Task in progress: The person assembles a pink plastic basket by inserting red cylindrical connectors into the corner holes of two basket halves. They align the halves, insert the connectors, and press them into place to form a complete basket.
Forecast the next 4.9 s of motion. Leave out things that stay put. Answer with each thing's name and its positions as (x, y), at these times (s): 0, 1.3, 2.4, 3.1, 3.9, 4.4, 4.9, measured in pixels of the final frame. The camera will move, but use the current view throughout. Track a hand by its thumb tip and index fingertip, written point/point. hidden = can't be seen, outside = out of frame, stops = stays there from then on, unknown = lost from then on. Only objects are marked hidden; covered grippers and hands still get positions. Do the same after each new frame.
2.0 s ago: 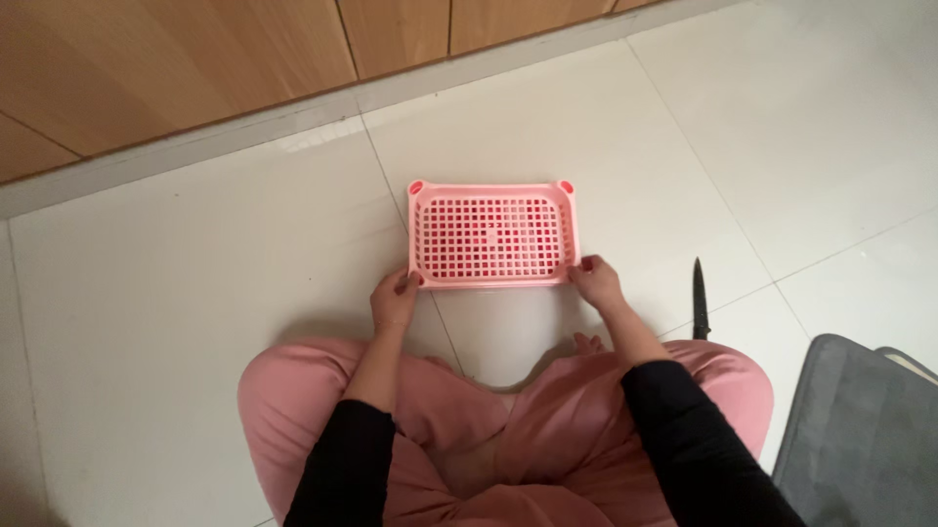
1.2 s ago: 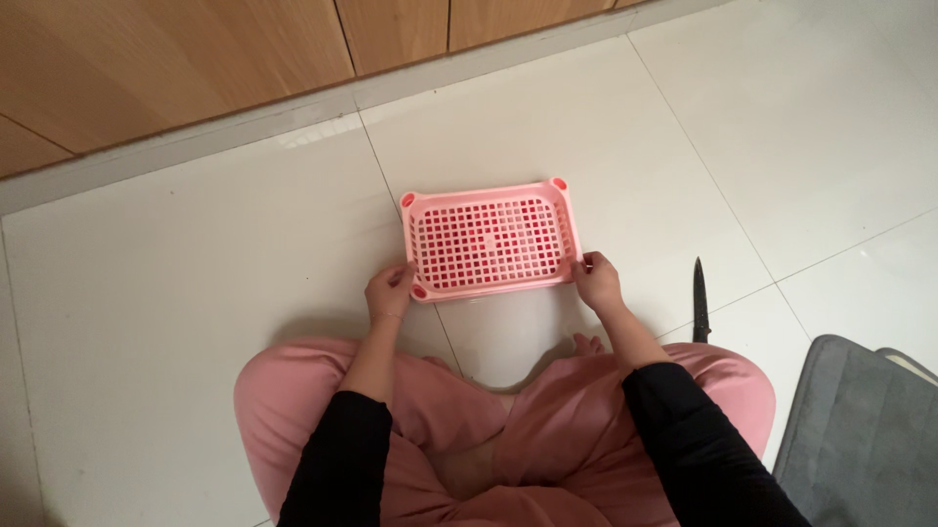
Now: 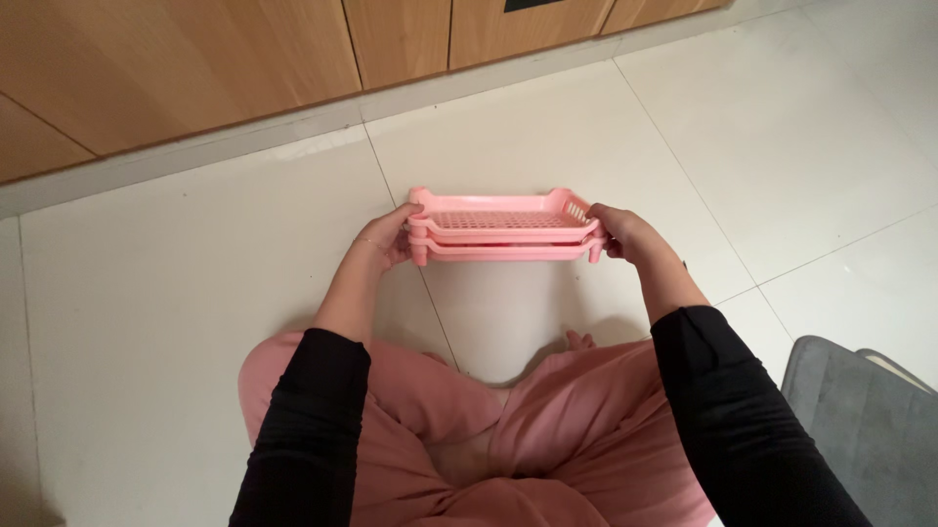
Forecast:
pink plastic basket tray: (503, 218) (483, 253) (506, 241) (606, 211) (574, 220) stops
pink plastic basket tray: (506, 249) hidden (491, 268) (481, 269) (462, 265) (461, 271) (459, 274)
left hand: (419, 204)/(424, 214) (411, 283)/(405, 284) (442, 282)/(423, 251) (416, 295)/(407, 296) (396, 304)/(390, 303) (389, 312)/(389, 313) (441, 297)/(441, 283)
right hand: (591, 211)/(593, 232) (558, 272)/(565, 286) (581, 260)/(582, 262) (630, 266)/(629, 267) (533, 273)/(538, 272) (516, 306)/(525, 281) (508, 322)/(511, 291)

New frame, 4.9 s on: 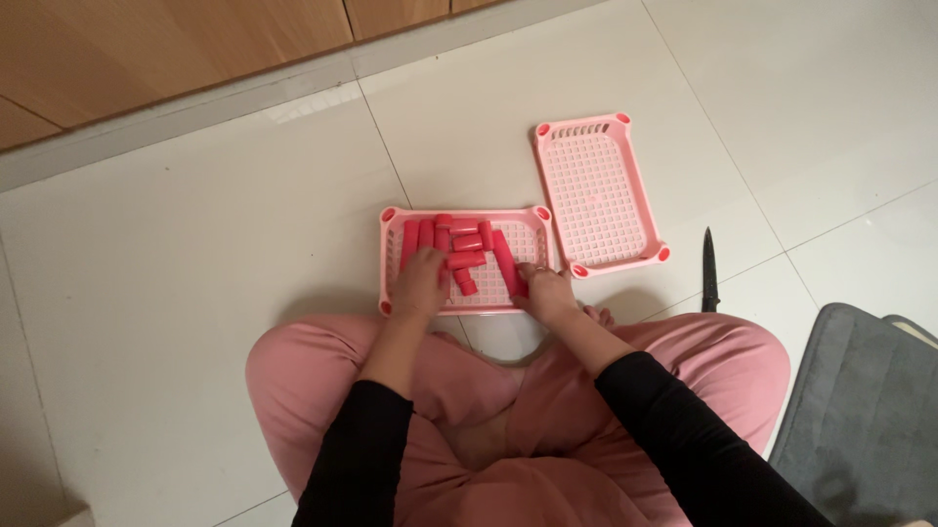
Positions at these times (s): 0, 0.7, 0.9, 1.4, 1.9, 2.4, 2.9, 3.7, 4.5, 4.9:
pink plastic basket tray: (598, 196) (598, 196) (598, 196) (598, 196) (598, 196) (598, 196) (601, 190) (585, 209) stops
pink plastic basket tray: (467, 261) (464, 264) (464, 264) (464, 264) (464, 264) (464, 264) (464, 264) (464, 264) (453, 269) (444, 266)
small pink cap: (469, 288) (489, 293) (495, 294) (508, 293) (605, 259) (592, 262) (588, 265) (547, 280) stops
small pink cap: (463, 277) (463, 277) (463, 277) (463, 277) (462, 276) (460, 275) (461, 276) (454, 274) (645, 271) (626, 275)
left hand: (444, 274)/(443, 258) (462, 294)/(463, 285) (488, 301)/(486, 286) (499, 294)/(494, 279) (463, 284)/(458, 271) (458, 281)/(453, 268) (457, 279)/(452, 269) (464, 277)/(449, 264) (560, 315)/(539, 266) (535, 305)/(528, 258)
right hand: (516, 301)/(520, 266) (511, 288)/(514, 268) (496, 287)/(496, 287) (491, 294)/(494, 288) (595, 269)/(590, 258) (590, 267)/(584, 266) (586, 268)/(587, 259) (556, 248)/(552, 238) (651, 281)/(644, 272) (631, 281)/(631, 278)

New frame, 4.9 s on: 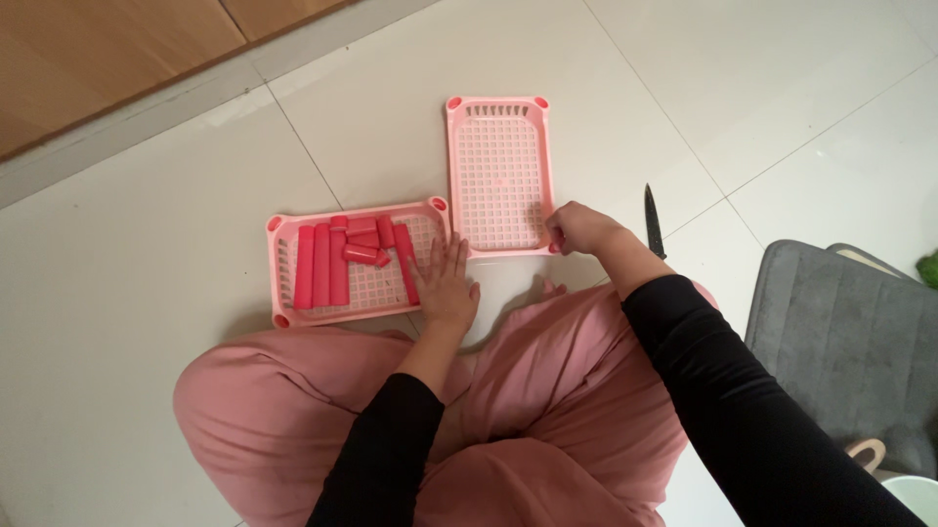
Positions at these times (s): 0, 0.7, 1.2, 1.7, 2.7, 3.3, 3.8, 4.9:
pink plastic basket tray: (501, 179) (483, 186) (483, 192) (472, 224) (468, 224) (466, 226) (470, 222) (456, 224)
pink plastic basket tray: (362, 262) (338, 265) (300, 267) stops
small pink cap: (555, 243) (532, 251) (517, 280) (501, 311) stops
small pink cap: (383, 259) (383, 259) (365, 260) (349, 261) (540, 140) (531, 142) (494, 138) (494, 138)
small pink cap: (339, 222) (339, 222) (339, 222) (339, 222) (339, 222) (339, 222) (339, 222) (368, 250)
left hand: (476, 286)/(461, 240) (460, 294)/(438, 249) (360, 259)/(349, 240) (369, 261)/(359, 251) (476, 322)/(479, 278) (478, 324)/(480, 280) (397, 248)/(390, 238) (419, 259)/(407, 248)
right hand: (568, 248)/(566, 244) (536, 261)/(532, 242) (531, 274)/(525, 261) (496, 299)/(490, 290) (528, 151)/(535, 152) (522, 158)/(524, 156) (469, 210)/(474, 169) (410, 245)/(410, 234)

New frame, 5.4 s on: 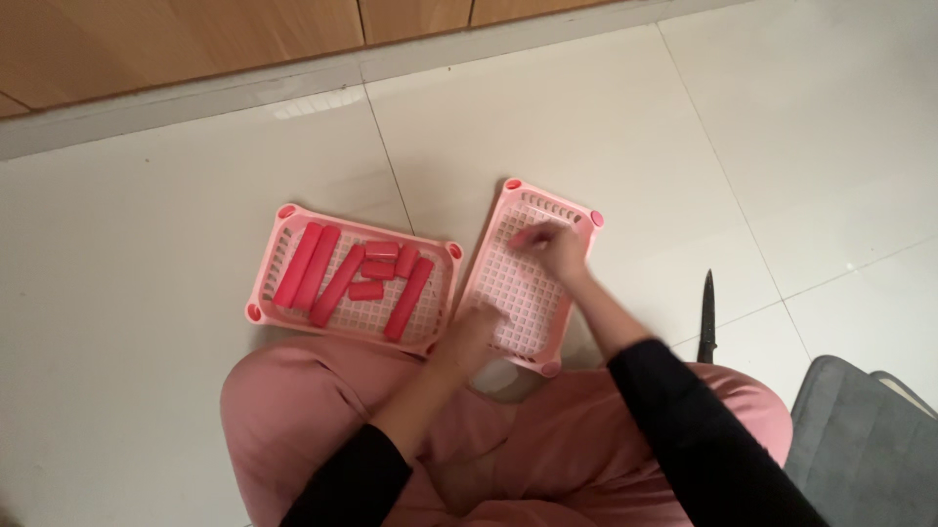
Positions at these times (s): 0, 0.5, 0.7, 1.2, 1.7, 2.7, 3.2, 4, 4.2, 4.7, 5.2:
pink plastic basket tray: (528, 278) (527, 279) (524, 278) (521, 277) (523, 279) (572, 235) (589, 226) stops
pink plastic basket tray: (356, 283) (356, 283) (356, 283) (356, 283) (356, 283) (356, 283) (356, 283) (455, 272) (465, 277) stops
long red tube: (407, 299) (407, 299) (407, 299) (407, 299) (407, 299) (414, 285) (516, 300) (575, 299) (589, 311) (577, 318) (579, 302)
small pink cap: (520, 239) (514, 183) (511, 183) (509, 179) (529, 165) stops
left hand: (506, 350)/(507, 319) (517, 367)/(524, 362) (514, 370)/(523, 362) (512, 371)/(520, 362) (512, 372)/(520, 365) (420, 306)/(404, 295) (355, 258)/(368, 257) (382, 306)/(379, 309) (396, 315)/(396, 320) (400, 320)/(398, 324) (399, 323)/(408, 308)
right hand: (514, 251)/(517, 242) (513, 187)/(516, 183) (513, 185)/(514, 181) (514, 177)/(512, 179) (516, 185)/(523, 177) (541, 310)/(551, 291) (514, 276)/(490, 287) (571, 310)/(578, 310) (596, 314)/(603, 299) (572, 310)/(595, 308) (576, 302)/(585, 309)

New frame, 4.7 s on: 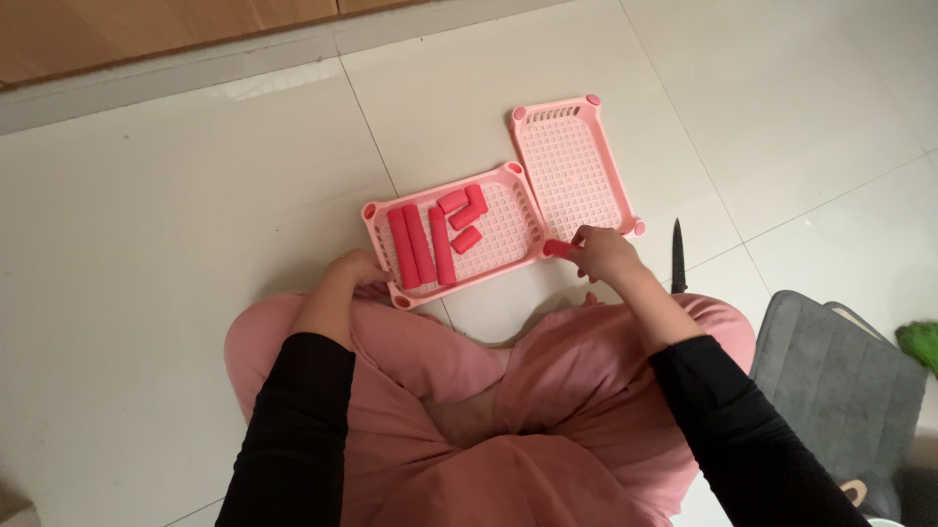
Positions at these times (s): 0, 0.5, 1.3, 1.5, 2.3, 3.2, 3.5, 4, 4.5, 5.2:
pink plastic basket tray: (459, 234) (458, 234) (460, 228) (466, 231) (474, 222) (472, 224) (471, 223) (485, 235) (495, 250) (497, 251)
long red tube: (566, 252) (564, 242) (553, 229) stops
long red tube: (441, 246) (441, 246) (441, 246) (441, 246) (414, 296) (383, 288) (403, 308) (441, 349) stops
long red tube: (419, 243) (419, 243) (419, 243) (419, 243) (419, 243) (419, 243) (419, 243) (419, 243) (450, 278) (399, 282)
left hand: (391, 277)/(388, 282) (389, 281)/(397, 267) (394, 271)/(395, 259) (398, 272)/(398, 257) (405, 265)/(407, 266) (405, 266)/(405, 256) (407, 266)/(406, 260) (400, 243)/(398, 239) (408, 272)/(408, 269) (405, 256)/(410, 271)
right hand: (558, 251)/(578, 250) (558, 250)/(567, 255) (512, 218)/(512, 202) (455, 244)/(467, 244) (437, 308)/(421, 283) (416, 289)/(421, 288) (406, 286)/(406, 288) (455, 323)/(448, 316) (453, 291)/(466, 275) (420, 285)/(418, 274)

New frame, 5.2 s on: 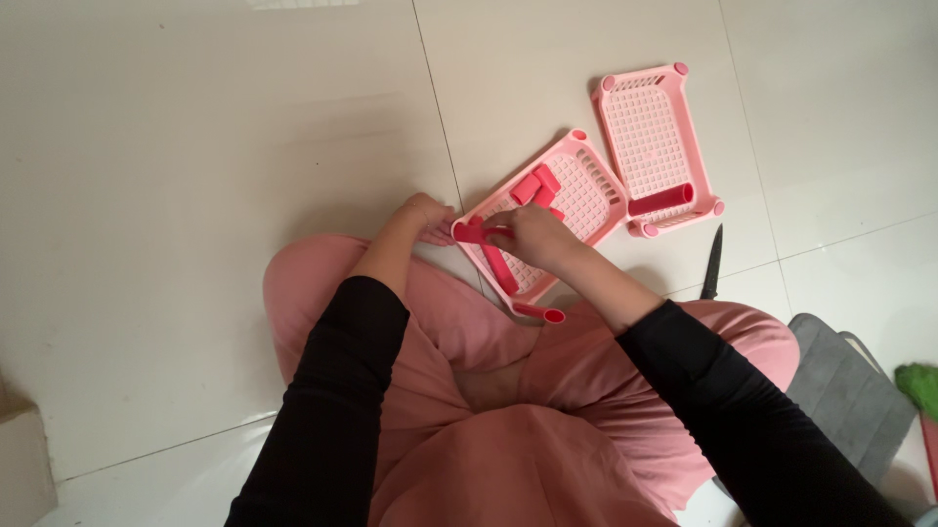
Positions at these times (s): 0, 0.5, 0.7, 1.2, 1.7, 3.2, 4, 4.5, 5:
pink plastic basket tray: (544, 220) (544, 221) (545, 219) (546, 221) (547, 221) (566, 217) (577, 213) stops
long red tube: (495, 259) (495, 259) (495, 259) (495, 259) (495, 259) (578, 216) (646, 113) (634, 116) (625, 117)
left hand: (454, 210)/(456, 226) (462, 211)/(457, 226) (462, 196)/(459, 228) (461, 200)/(458, 230) (462, 208)/(459, 229) (536, 184)/(523, 180) (522, 205)/(521, 189) stops
right hand: (489, 240)/(487, 229) (465, 232)/(485, 224) (465, 228)/(471, 219) (465, 234)/(479, 236) (477, 232)/(488, 230) (554, 230)/(560, 230) (636, 132)/(633, 130) (624, 127)/(630, 125) (601, 136)/(613, 126)

